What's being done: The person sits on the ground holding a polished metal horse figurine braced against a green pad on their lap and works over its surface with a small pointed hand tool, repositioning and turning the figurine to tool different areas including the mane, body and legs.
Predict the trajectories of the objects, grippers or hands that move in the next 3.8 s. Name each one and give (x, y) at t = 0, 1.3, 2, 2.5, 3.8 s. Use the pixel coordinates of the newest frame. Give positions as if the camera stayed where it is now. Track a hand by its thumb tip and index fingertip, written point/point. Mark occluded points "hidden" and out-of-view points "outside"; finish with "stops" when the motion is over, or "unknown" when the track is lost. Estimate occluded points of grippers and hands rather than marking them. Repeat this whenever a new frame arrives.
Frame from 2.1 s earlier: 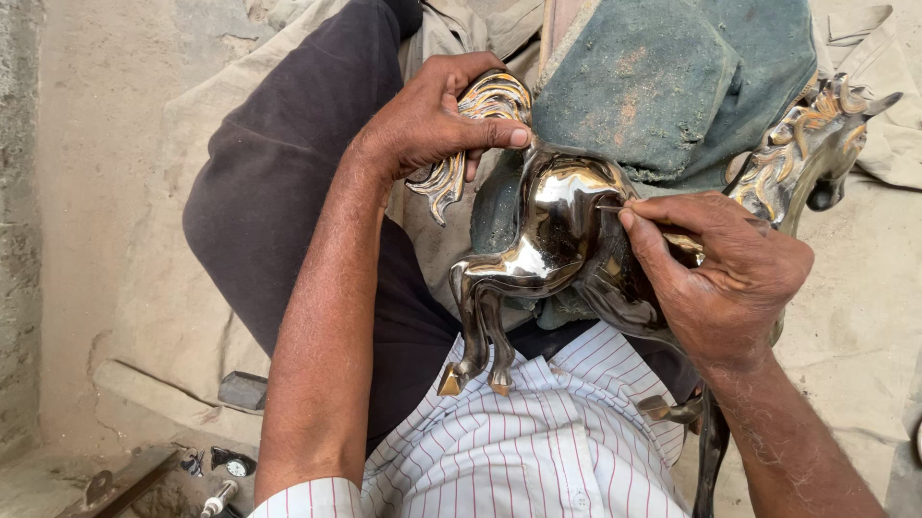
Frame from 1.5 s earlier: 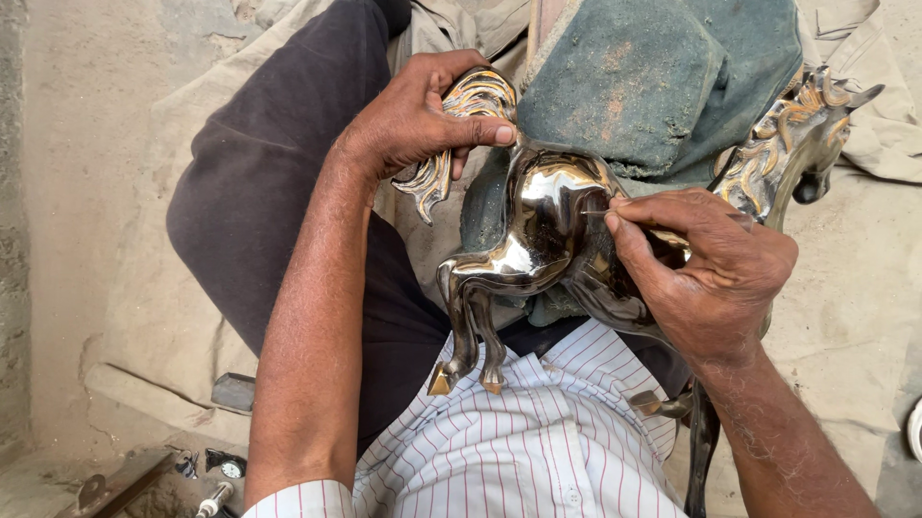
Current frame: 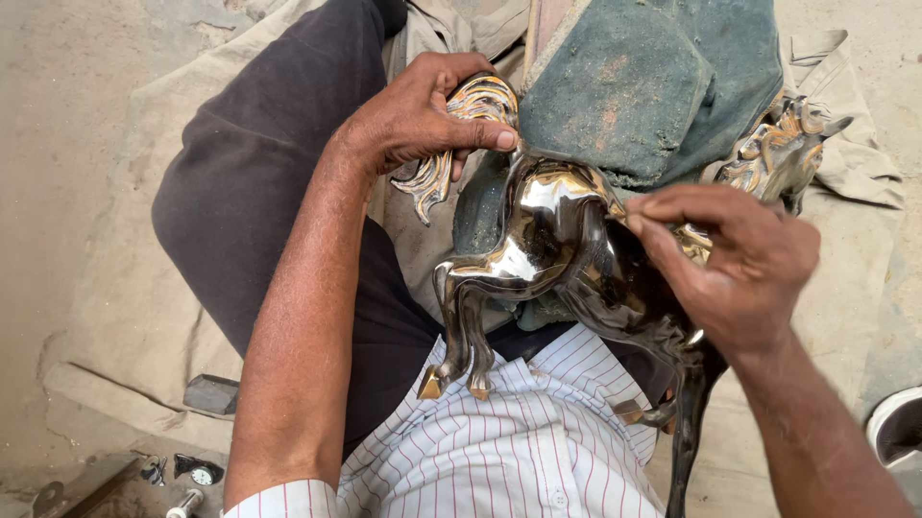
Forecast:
small pointed hand tool: (677, 230) (677, 219) (679, 234) (678, 239) (653, 211)
left hand: (516, 146)/(505, 108) (517, 146)/(510, 91) (521, 146)/(512, 97) (520, 145)/(510, 79) (518, 148)/(510, 94)
right hand: (635, 213)/(648, 206) (643, 215)/(655, 203) (638, 224)/(648, 215) (636, 235)/(646, 224) (622, 204)/(638, 194)

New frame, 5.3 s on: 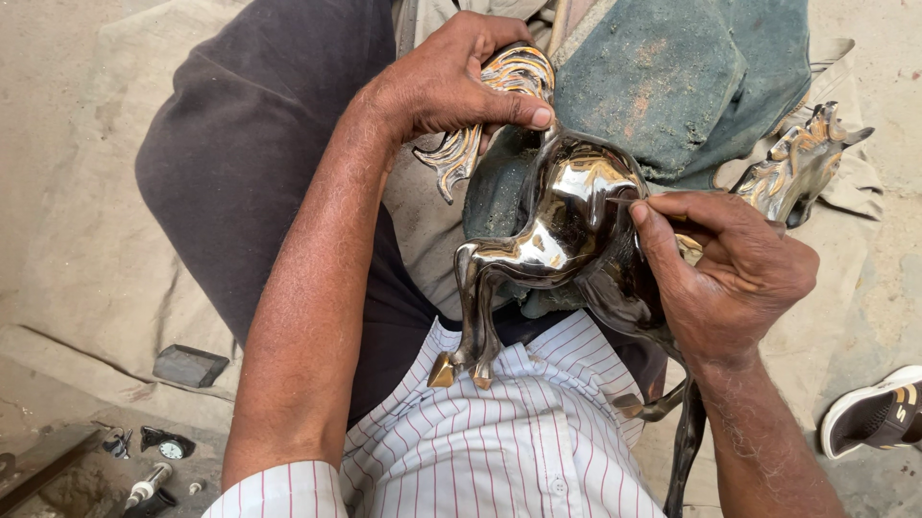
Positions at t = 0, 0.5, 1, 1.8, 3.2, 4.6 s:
polished metal horse figurine: (631, 273) (630, 276) (626, 280) (619, 271) (642, 272) (640, 228)
small pointed hand tool: (680, 230) (678, 230) (680, 239) (674, 275) (730, 449) (813, 116)
left hand: (549, 130)/(541, 72) (547, 127)/(538, 68) (549, 126)/(540, 63) (548, 125)/(538, 74) (538, 115)/(532, 88) outside
right hand: (643, 208)/(665, 193) (639, 221)/(655, 210) (639, 232)/(654, 228) (628, 255)/(652, 257) (708, 429)/(718, 430) (761, 119)/(782, 94)

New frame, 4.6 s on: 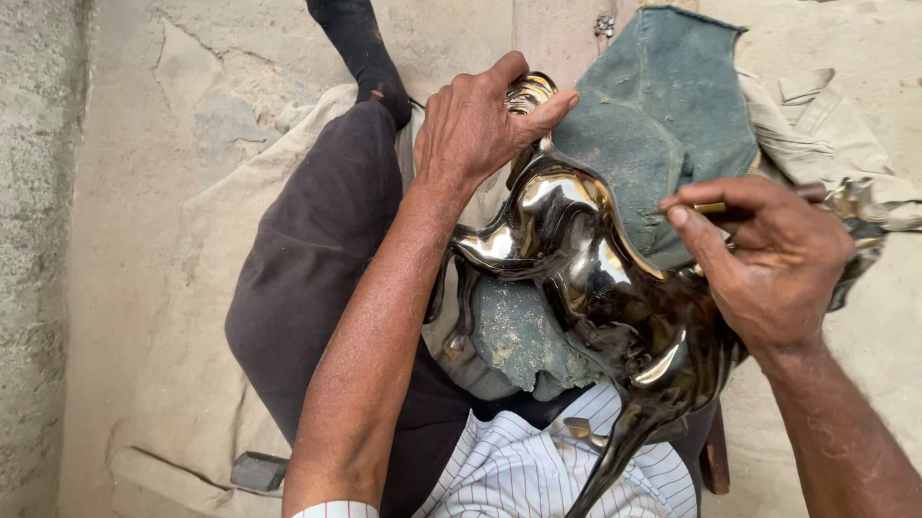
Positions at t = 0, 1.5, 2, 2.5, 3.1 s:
small pointed hand tool: (728, 204) (674, 162) (678, 162) (696, 162) (684, 158)
left hand: (579, 101)/(532, 70) (599, 92)/(551, 58) stops
right hand: (686, 211)/(694, 191) (637, 204)/(624, 187) (639, 200)/(626, 186) (640, 190)/(647, 170) (633, 183)/(637, 169)

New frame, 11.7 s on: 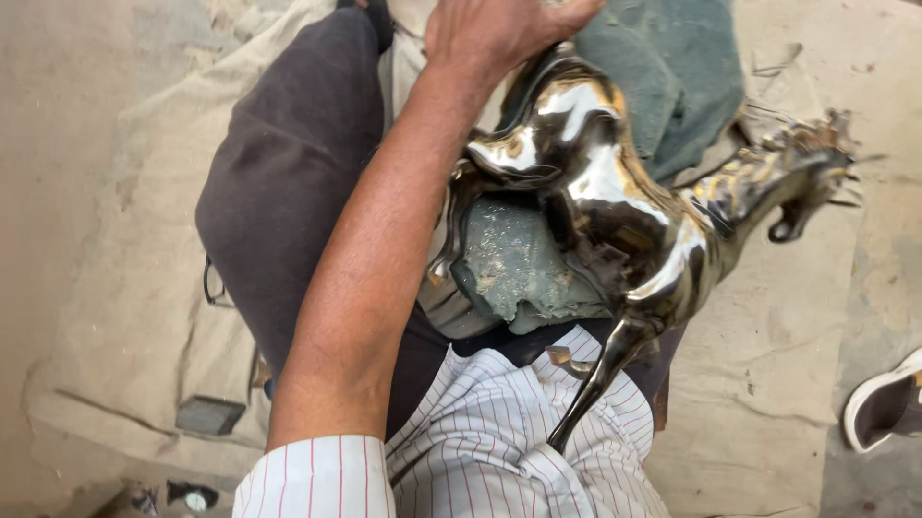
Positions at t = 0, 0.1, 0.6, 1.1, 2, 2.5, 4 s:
polished metal horse figurine: (622, 216) (616, 215) (595, 207) (581, 256) (563, 211) (562, 255) (547, 255)
small pointed hand tool: hidden (801, 504) (767, 473) (704, 438) (790, 213) (772, 256) (711, 267)
left hand: (609, 4)/outside (605, 1)/outside (574, 16)/outside (444, 107)/(414, 131) (361, 213)/(360, 226) (399, 339)/(393, 362) (398, 350)/(395, 377)
right hand: (806, 458)/(823, 446) (767, 474)/(782, 461) (717, 453)/(729, 447) (696, 426)/(707, 413) (790, 214)/(793, 199) (749, 246)/(766, 241) (681, 249)/(695, 253)

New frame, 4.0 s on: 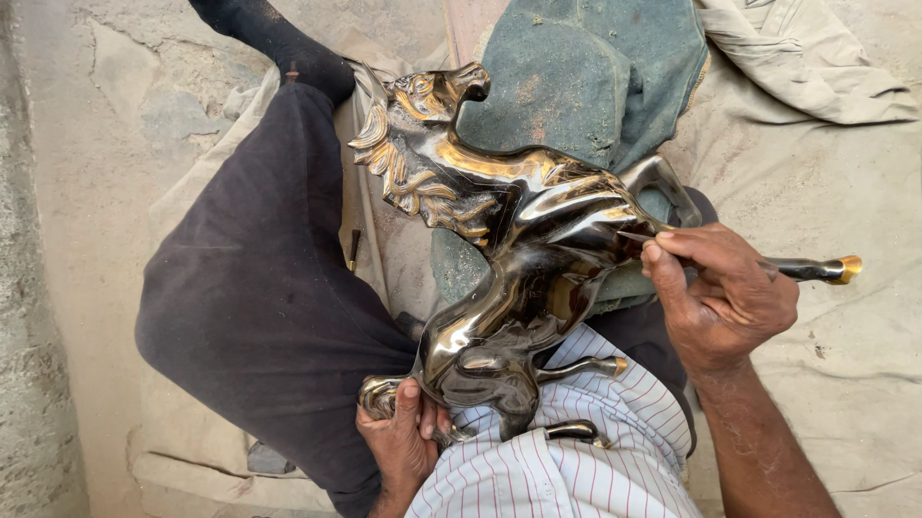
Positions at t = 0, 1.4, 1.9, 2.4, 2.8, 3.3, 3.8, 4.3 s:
polished metal horse figurine: (540, 259) (534, 258) (535, 258) (536, 260) (535, 261) (536, 259) (539, 251) (565, 226)
small pointed hand tool: (689, 252) (703, 254) (701, 252) (698, 256) (701, 262) (703, 265) (618, 396) (662, 403)
left hand: (408, 381)/(412, 406) (405, 381)/(403, 405) (403, 380)/(407, 409) (402, 381)/(410, 409) (403, 382)/(409, 410) (405, 381)/(410, 412) (402, 372)/(408, 400) (438, 374)/(471, 388)
right hand: (654, 238)/(669, 241) (663, 238)/(682, 239) (662, 238)/(681, 238) (654, 247)/(676, 243) (655, 255)/(675, 251) (660, 264)/(675, 256) (582, 414)/(607, 407) (615, 411)/(647, 406)

